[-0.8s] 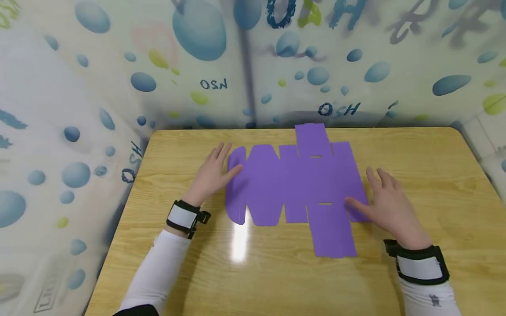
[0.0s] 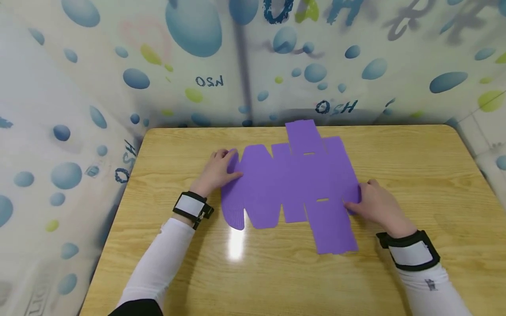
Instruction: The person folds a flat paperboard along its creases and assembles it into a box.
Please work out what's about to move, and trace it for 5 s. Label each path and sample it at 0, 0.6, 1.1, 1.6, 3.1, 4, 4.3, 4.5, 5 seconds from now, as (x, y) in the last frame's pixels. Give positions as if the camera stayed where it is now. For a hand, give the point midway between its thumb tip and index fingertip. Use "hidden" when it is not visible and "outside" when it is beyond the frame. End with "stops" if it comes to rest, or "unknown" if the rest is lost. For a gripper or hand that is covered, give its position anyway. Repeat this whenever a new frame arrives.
left hand: (245, 162) (235, 192) (244, 180) (251, 183) (247, 163) (235, 143) (235, 142) stops
right hand: (358, 198) (342, 159) (352, 172) (355, 187) (350, 162) (359, 157) (357, 154) (353, 153) (296, 195)

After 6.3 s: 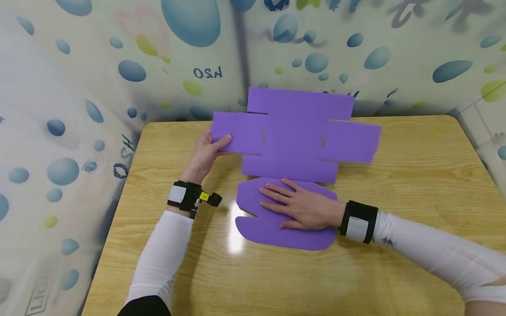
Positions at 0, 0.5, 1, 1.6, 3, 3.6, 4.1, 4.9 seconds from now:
left hand: (235, 130) (240, 146) (240, 148) (238, 147) (243, 149) (241, 154) stops
right hand: (277, 216) (276, 212) (277, 212) (312, 151) (345, 154) (346, 154) (339, 131) (303, 132)

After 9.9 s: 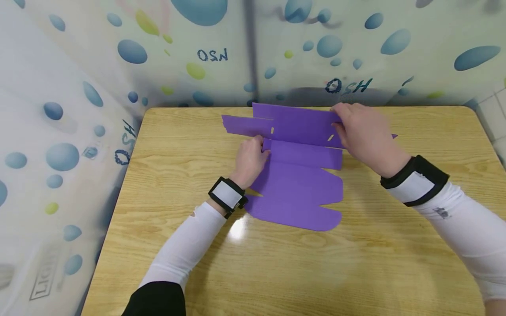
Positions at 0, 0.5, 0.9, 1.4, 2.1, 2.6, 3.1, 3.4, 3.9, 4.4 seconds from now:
left hand: (273, 152) (276, 152) (279, 153) (255, 131) (269, 119) (269, 120) (272, 126) (284, 133) (282, 133) (259, 125)
right hand: (342, 119) (335, 130) stops

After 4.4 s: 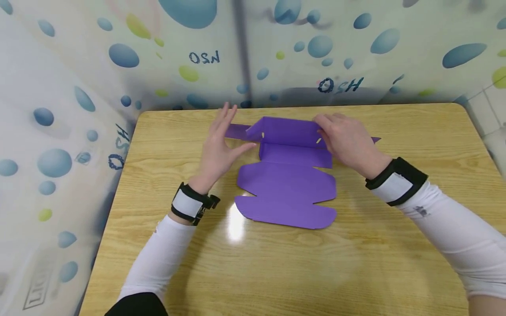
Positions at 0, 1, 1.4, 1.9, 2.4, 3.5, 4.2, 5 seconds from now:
left hand: (252, 126) (235, 128) (235, 130) (235, 134) (238, 139) (242, 145) (243, 151) (250, 152)
right hand: (325, 128) (323, 129) (323, 128) (323, 128) (325, 127) (322, 142) (311, 150) (311, 146)

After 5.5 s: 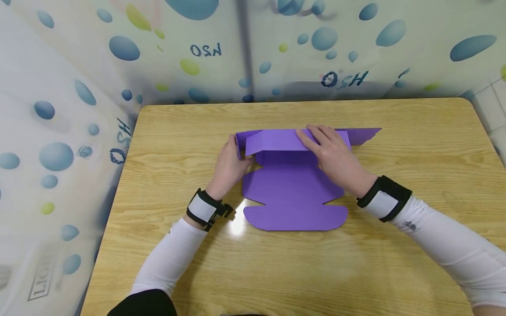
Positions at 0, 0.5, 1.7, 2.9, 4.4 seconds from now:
purple paperboard box blank: (293, 161) (293, 160) (294, 160) (299, 160) (301, 153)
left hand: (254, 150) (250, 151) (253, 153) (260, 154) (268, 147)
right hand: (315, 141) (315, 138) (276, 146) (283, 144) (333, 151)

